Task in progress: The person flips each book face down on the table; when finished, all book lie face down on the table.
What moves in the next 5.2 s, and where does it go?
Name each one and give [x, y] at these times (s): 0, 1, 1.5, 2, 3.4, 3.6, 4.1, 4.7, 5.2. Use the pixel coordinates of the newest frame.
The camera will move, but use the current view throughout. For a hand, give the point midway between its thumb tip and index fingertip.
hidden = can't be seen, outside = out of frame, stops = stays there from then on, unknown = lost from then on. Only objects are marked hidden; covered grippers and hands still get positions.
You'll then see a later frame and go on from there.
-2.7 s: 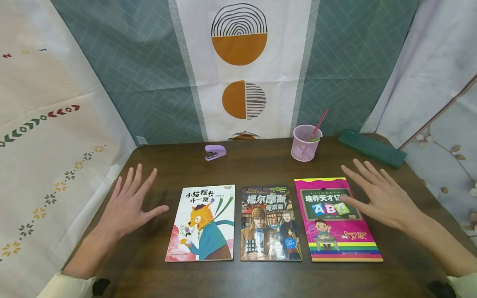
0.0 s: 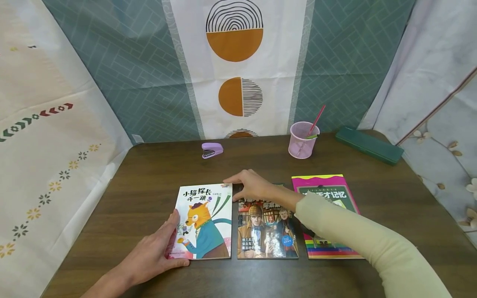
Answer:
white book with cartoon cat cover: [201, 220] [199, 212] [198, 211] [195, 204] [188, 184] [188, 182] [186, 182] [188, 188] [193, 191]
left hand: [182, 235] [178, 230] [176, 234] [168, 228] [145, 210] [147, 206] [146, 208] [157, 219] [166, 226]
right hand: [224, 191] [224, 190] [224, 187] [224, 182] [228, 164] [228, 161] [225, 154] [221, 150] [218, 149]

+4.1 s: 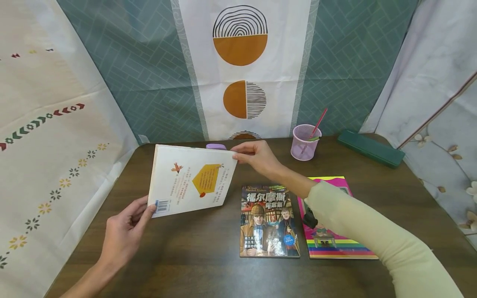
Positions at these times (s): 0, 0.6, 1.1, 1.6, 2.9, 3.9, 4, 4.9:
white book with cartoon cat cover: [192, 180] [193, 186] [198, 189] [202, 196] [201, 202] stops
left hand: [153, 204] [163, 215] [172, 222] [179, 231] [175, 232] [169, 204] [170, 201] [176, 199]
right hand: [229, 154] [225, 150] [223, 149] [218, 154] [213, 168] [216, 178] [217, 182] [232, 196]

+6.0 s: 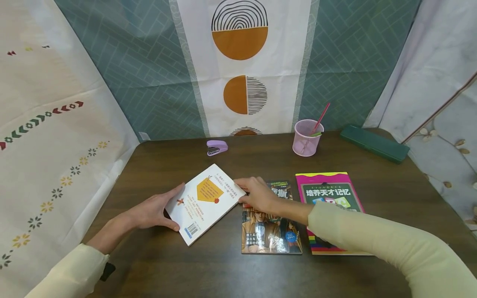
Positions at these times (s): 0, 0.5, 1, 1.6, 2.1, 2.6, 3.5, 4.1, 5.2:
white book with cartoon cat cover: [204, 203] [202, 202] [202, 204] [203, 209] [206, 211] stops
left hand: [181, 206] [176, 208] [173, 214] [173, 223] [175, 231] [175, 235] [172, 236] [172, 198] [245, 213]
right hand: [232, 190] [229, 187] [230, 183] [230, 182] [230, 181] [229, 181] [228, 183] [237, 169] [280, 188]

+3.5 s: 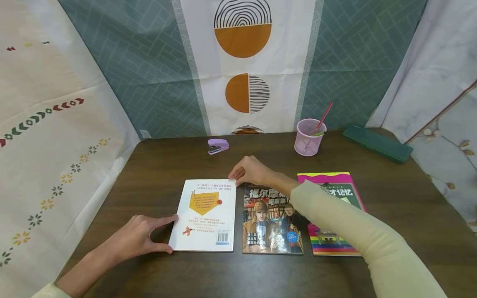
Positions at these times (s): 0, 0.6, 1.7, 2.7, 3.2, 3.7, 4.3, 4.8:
left hand: [173, 235] [173, 197] [247, 212] [254, 228] [254, 227] [255, 223] [252, 226] [252, 232]
right hand: [229, 182] [239, 168] [282, 188] [286, 189] stops

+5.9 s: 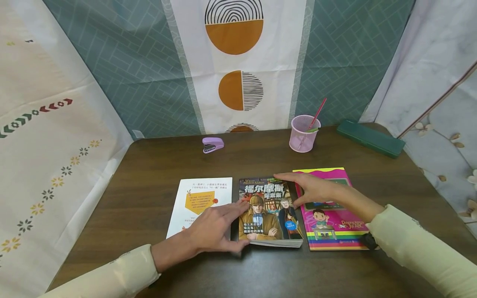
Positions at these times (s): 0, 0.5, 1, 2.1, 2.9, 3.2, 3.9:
dark Sherlock Holmes book: [268, 209] [269, 207] [267, 204] [265, 188] [259, 172] [255, 167] [254, 164]
left hand: [247, 223] [247, 218] [246, 225] [239, 206] [225, 181] [219, 174] [212, 171]
right hand: [281, 191] [281, 190] [280, 185] [281, 171] [284, 168] [286, 164] [291, 158]

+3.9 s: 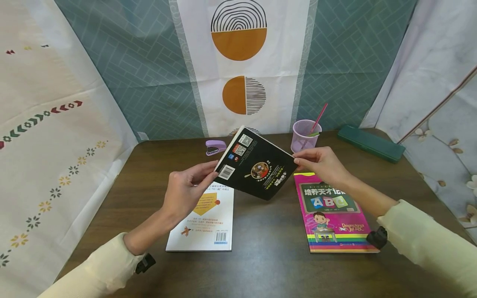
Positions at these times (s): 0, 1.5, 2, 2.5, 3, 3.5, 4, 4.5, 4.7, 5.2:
dark Sherlock Holmes book: [256, 166] [257, 186] [256, 192] [255, 196] [253, 198] stops
left hand: [216, 171] [226, 218] [231, 226] [233, 230] [234, 233] [234, 233] [236, 234] [231, 210] [228, 204] [225, 199]
right hand: [293, 160] [281, 151] [272, 154] [265, 156] [258, 158] [253, 159] [251, 162] [251, 165] [254, 170] [266, 180]

